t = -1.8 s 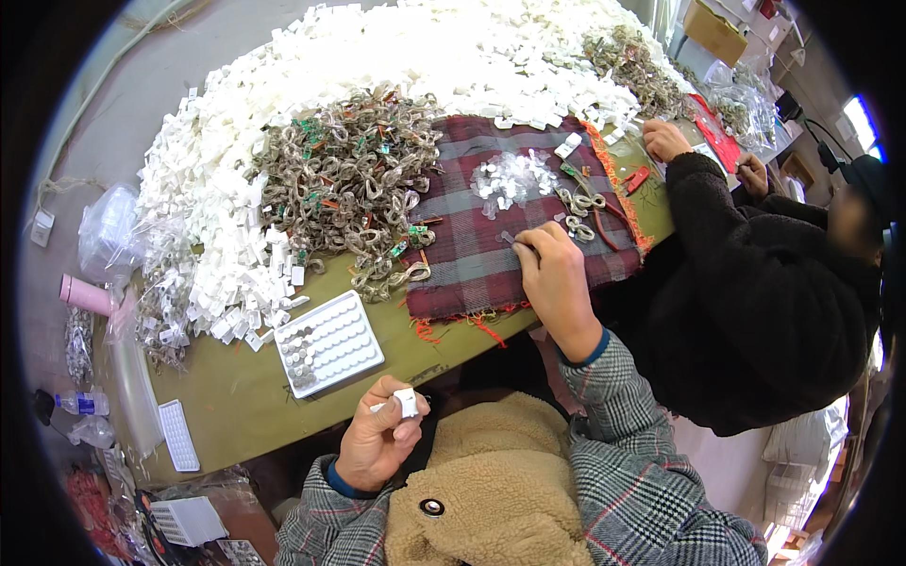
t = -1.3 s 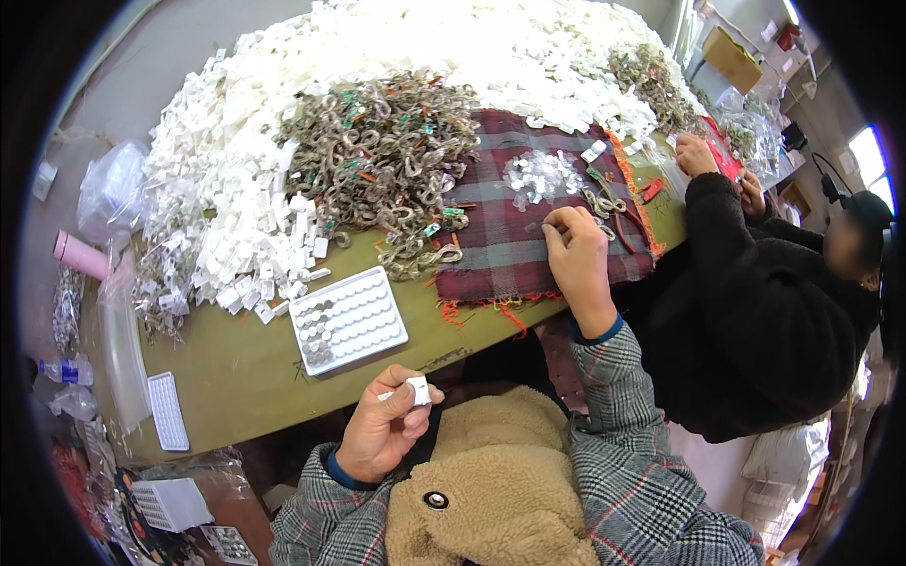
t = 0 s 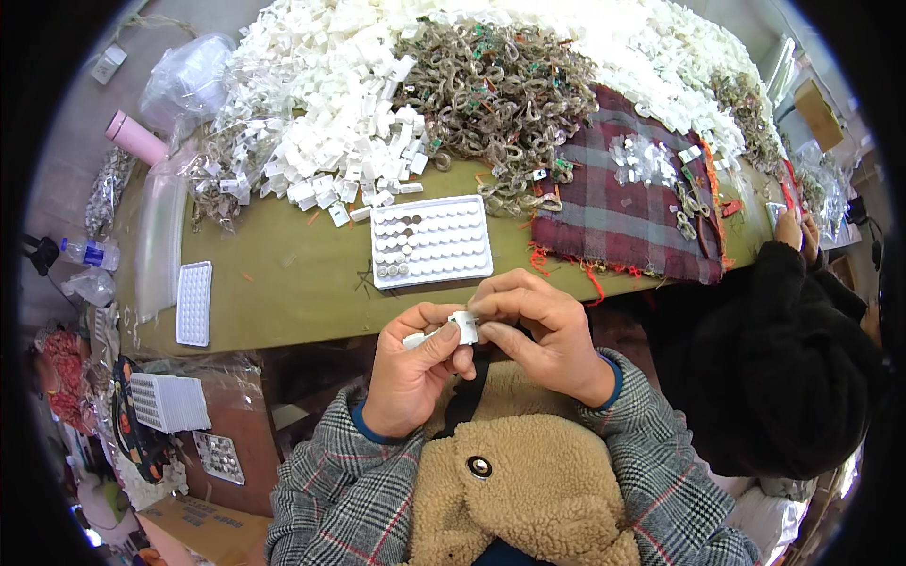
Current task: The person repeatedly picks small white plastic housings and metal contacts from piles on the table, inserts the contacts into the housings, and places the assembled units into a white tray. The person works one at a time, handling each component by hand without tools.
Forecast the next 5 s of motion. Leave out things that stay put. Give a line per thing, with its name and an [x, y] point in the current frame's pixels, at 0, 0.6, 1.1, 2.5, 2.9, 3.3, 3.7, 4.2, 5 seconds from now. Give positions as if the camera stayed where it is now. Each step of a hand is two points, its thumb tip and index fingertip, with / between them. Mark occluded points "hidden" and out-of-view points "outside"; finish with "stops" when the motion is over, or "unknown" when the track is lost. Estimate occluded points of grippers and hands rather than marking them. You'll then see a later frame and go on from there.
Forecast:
white plastic housing: [464, 328] [414, 329] [371, 329] [465, 324] [466, 289] [468, 256] hidden hidden [453, 370]
white hinged plastic housing: hidden hidden [424, 166] [483, 295] [494, 249] [473, 206] [482, 191] [448, 110] [507, 358]
coiled wire bundle with contact board: hidden hidden hidden hidden hidden hidden hidden [529, 90] [447, 299]
left hand: [447, 326]/[461, 314] [404, 325]/[417, 308] [368, 300]/[382, 293] [466, 289]/[491, 281] [475, 234]/[505, 233] [458, 203]/[501, 213] [468, 185]/[504, 196] [432, 109]/[493, 122] [505, 375]/[508, 352]
right hand: [485, 329]/[480, 309] [433, 325]/[431, 317] [434, 183]/[431, 176] [553, 175]/[558, 177] [539, 76]/[545, 75] [539, 221]/[540, 220] [564, 50]/[565, 59] [550, 86]/[551, 93] [519, 326]/[504, 311]

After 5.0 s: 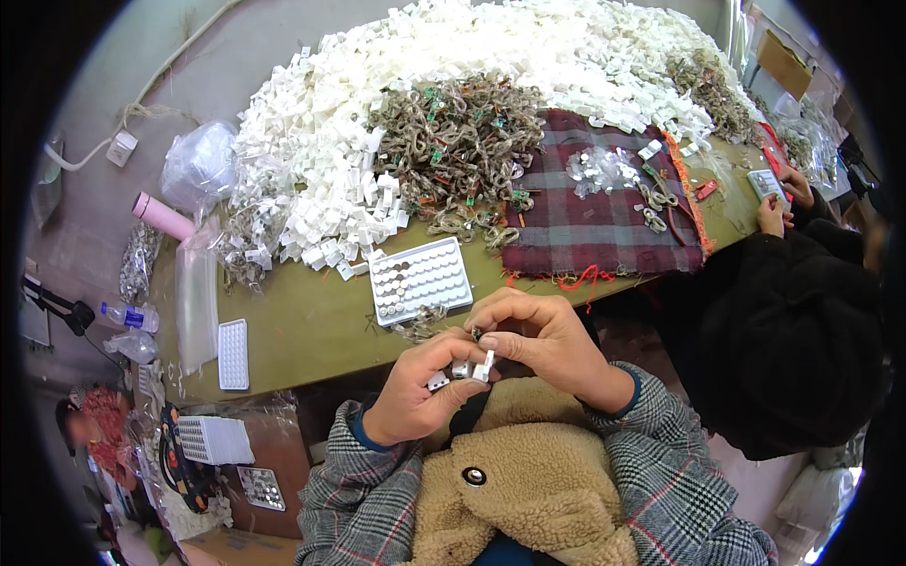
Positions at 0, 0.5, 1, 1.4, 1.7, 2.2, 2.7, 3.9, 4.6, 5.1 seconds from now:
white plastic housing: [437, 381] [397, 344] [422, 358] [425, 373] [417, 386] [416, 362] [419, 357] hidden hidden hidden
white hinged plastic housing: [483, 366] [427, 312] [473, 348] [473, 368] [465, 379] [440, 338] [446, 332] [430, 365] [435, 344] [416, 345]
coiled wire bundle with contact board: [423, 324] [503, 302] [402, 298] [400, 313] [393, 325] [461, 351] [462, 345] [385, 330] [415, 361] [433, 380]
left hand: [481, 381]/[484, 361] [444, 334]/[446, 314] [470, 351]/[470, 327] [484, 367]/[470, 345] [474, 377]/[466, 355] [460, 363]/[456, 335] [450, 351]/[455, 337] [461, 372]/[437, 354] [425, 353]/[445, 337] [410, 361]/[421, 350]
right hand: [484, 337]/[472, 328] [511, 286]/[494, 278] [489, 332]/[488, 339] [491, 317]/[483, 336] [490, 343]/[483, 365] [479, 355]/[475, 353] [475, 347]/[476, 342] [478, 365]/[476, 353] [471, 356]/[472, 350] [447, 328]/[446, 319]

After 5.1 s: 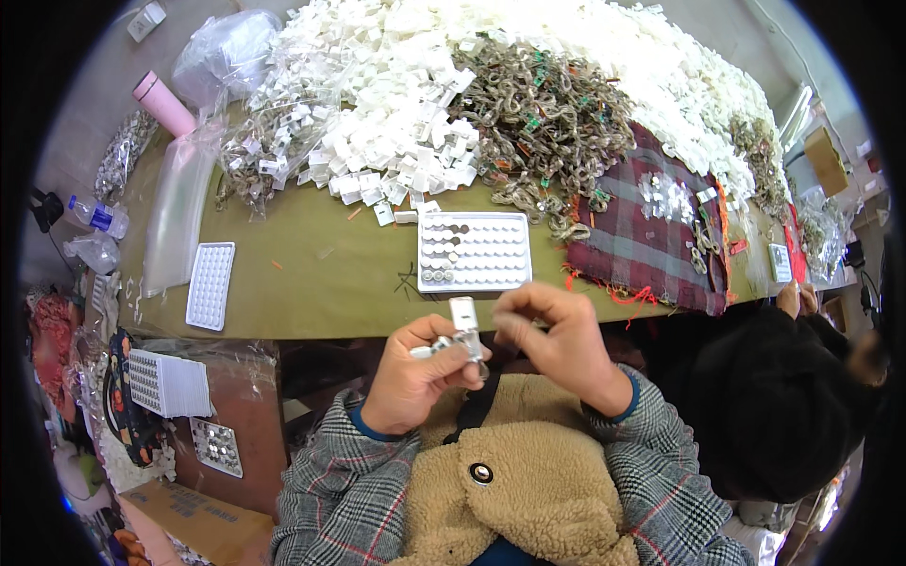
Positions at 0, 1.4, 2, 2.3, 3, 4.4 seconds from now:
white plastic housing: hidden [416, 325] [404, 330] [389, 319] [405, 324] hidden
white hinged plastic housing: [466, 325] [439, 298] [423, 300] [406, 304] [427, 301] [504, 328]
coiled wire bundle with contact board: [478, 369] [454, 336] [444, 337] [439, 338] [445, 340] hidden
left hand: [457, 343]/[468, 331] [429, 320]/[440, 306] [421, 323]/[431, 312] [406, 316]/[420, 302] [427, 325]/[428, 311] [491, 315]/[511, 317]
right hand: [503, 313]/[504, 303] [460, 327]/[448, 311] [451, 338]/[428, 307] [470, 283]/[468, 269] [449, 319]/[445, 305] [518, 354]/[530, 331]

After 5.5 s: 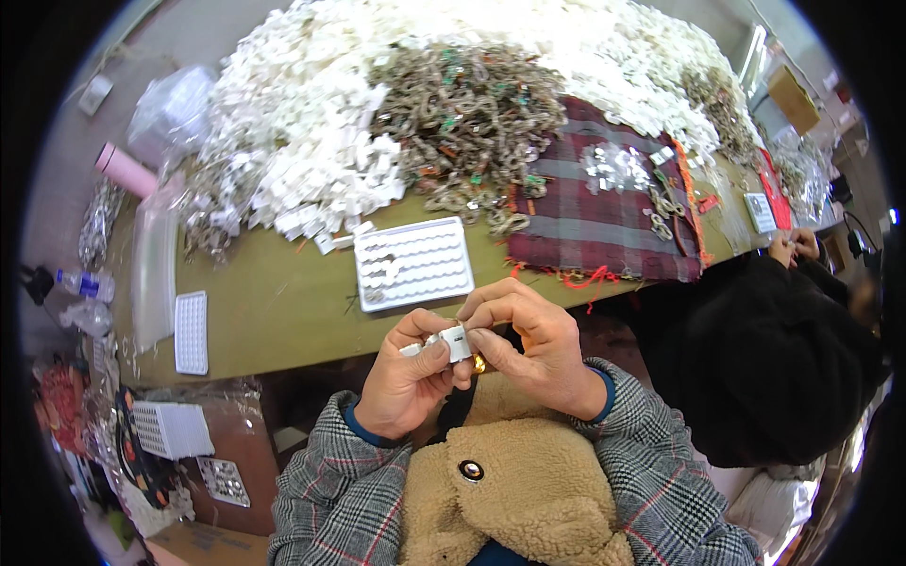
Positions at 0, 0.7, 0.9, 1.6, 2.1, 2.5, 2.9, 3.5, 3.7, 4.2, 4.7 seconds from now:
white hinged plastic housing: [456, 342] [423, 353] [424, 345] hidden hidden hidden hidden hidden hidden hidden hidden
clear plastic bag of assembled units: [215, 208] [215, 208] [215, 208] [222, 189] [216, 201] [196, 209] [201, 206] [200, 208] [189, 219] [189, 220] [180, 220]
left hand: [435, 343]/[448, 325] [410, 350]/[417, 339] [421, 341]/[424, 332] [191, 161]/[187, 147] [152, 216]/[157, 176] [136, 207]/[142, 185] [188, 246]/[177, 224] [191, 256]/[183, 229] [188, 270]/[160, 199] [182, 202]/[161, 178] [350, 239]/[343, 237]
right hand: [477, 337]/[476, 327] [442, 354]/[435, 340] [444, 347]/[439, 337] [506, 305]/[503, 295] [479, 305]/[476, 295] [483, 301]/[477, 291] [486, 298]/[481, 289] [203, 161]/[181, 159] [206, 149]/[170, 145] [242, 171]/[225, 159] [494, 312]/[475, 271]

